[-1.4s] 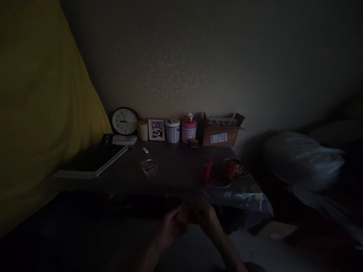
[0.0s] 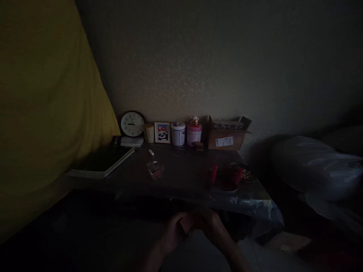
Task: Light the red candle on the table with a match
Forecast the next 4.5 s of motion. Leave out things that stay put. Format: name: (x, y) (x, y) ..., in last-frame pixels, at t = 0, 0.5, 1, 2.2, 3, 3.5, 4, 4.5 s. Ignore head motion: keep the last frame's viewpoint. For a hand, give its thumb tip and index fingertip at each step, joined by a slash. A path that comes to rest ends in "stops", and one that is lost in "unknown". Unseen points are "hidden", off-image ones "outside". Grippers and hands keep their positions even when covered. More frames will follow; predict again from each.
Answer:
small brown matchbox: (186, 224) (187, 224) (186, 224) (186, 223) (186, 216) (185, 208) (185, 207) (188, 211)
left hand: (187, 212)/(192, 215) (187, 213)/(193, 216) (186, 213)/(193, 216) (184, 212)/(191, 214) (181, 207)/(186, 202) (181, 201)/(185, 196) (181, 200)/(188, 198) (183, 203)/(189, 201)
right hand: (196, 216)/(190, 216) (197, 215)/(192, 219) (197, 214)/(192, 219) (198, 215)/(193, 215) (201, 206)/(201, 208) (197, 209)/(198, 211) (192, 217)/(193, 202) (190, 220)/(191, 201)

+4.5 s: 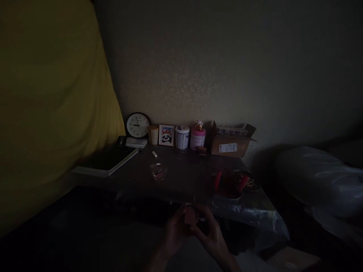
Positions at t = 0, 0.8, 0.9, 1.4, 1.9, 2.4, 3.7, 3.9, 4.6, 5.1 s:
small brown matchbox: (190, 216) (190, 218) (190, 217) (193, 213) (188, 212) (190, 213) (190, 215) (191, 215) (186, 226) (190, 227)
wooden match: (200, 219) hidden hidden hidden (199, 216) (198, 214) (199, 216) (204, 211) (202, 229) (199, 227)
left hand: (185, 207)/(191, 206) (186, 208)/(192, 215) (186, 207)/(191, 216) (192, 218)/(193, 206) (185, 209)/(188, 203) (189, 212)/(192, 207) (190, 211)/(194, 207) (190, 209)/(193, 207) (184, 224)/(188, 219) (188, 228)/(193, 220)
right hand: (192, 226)/(193, 206) (192, 224)/(192, 210) (194, 223)/(193, 210) (197, 220)/(196, 210) (204, 213)/(201, 212) (201, 214)/(198, 214) (206, 211)/(203, 212) (209, 209)/(205, 209) (208, 223)/(203, 219) (206, 229)/(201, 226)

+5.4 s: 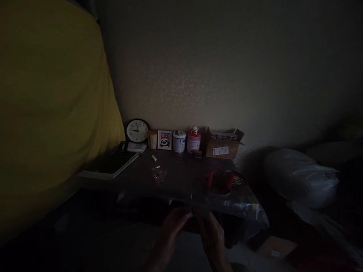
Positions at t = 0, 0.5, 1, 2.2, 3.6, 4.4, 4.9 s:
small brown matchbox: (187, 215) (187, 216) (188, 216) (189, 214) (166, 217) (167, 214) (166, 214)
wooden match: (194, 215) (195, 215) (196, 215) (202, 208) (219, 184) (217, 176) (215, 172)
left hand: (187, 214)/(190, 210) (188, 214)/(192, 211) (188, 216)/(191, 211) (190, 209)/(192, 208) (164, 215)/(167, 212) (166, 212)/(167, 211) (162, 214)/(165, 212)
right hand: (200, 217)/(195, 214) (201, 217)/(196, 214) (201, 218)/(197, 215) (207, 212)/(201, 208) (224, 188)/(222, 187) (222, 179)/(221, 180) (219, 175)/(219, 176)

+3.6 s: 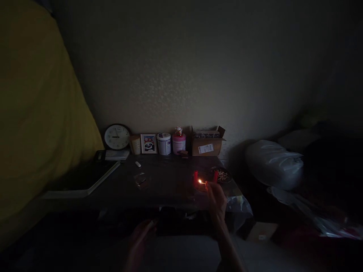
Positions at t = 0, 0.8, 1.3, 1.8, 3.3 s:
wooden match: (202, 183) (200, 175) (199, 171) (199, 172) (203, 168)
right hand: (208, 186)/(206, 185) (205, 177)/(205, 178) (202, 173)/(203, 174) (201, 172)/(202, 174) (212, 171)/(207, 176)

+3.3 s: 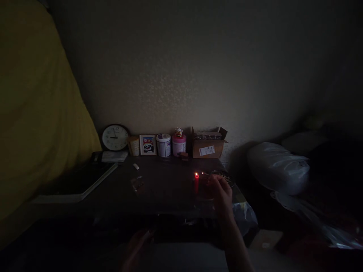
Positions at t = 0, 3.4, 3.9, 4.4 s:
small brown matchbox: (147, 236) hidden (168, 237) (165, 236)

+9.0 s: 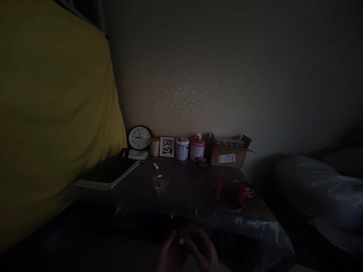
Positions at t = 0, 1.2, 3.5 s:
small brown matchbox: (182, 240) (185, 238) (187, 257)
left hand: (178, 230)/(181, 234) (179, 231)/(190, 231) (186, 242)/(192, 238)
right hand: (190, 241)/(186, 232) (188, 246)/(186, 229) (201, 240)/(199, 245)

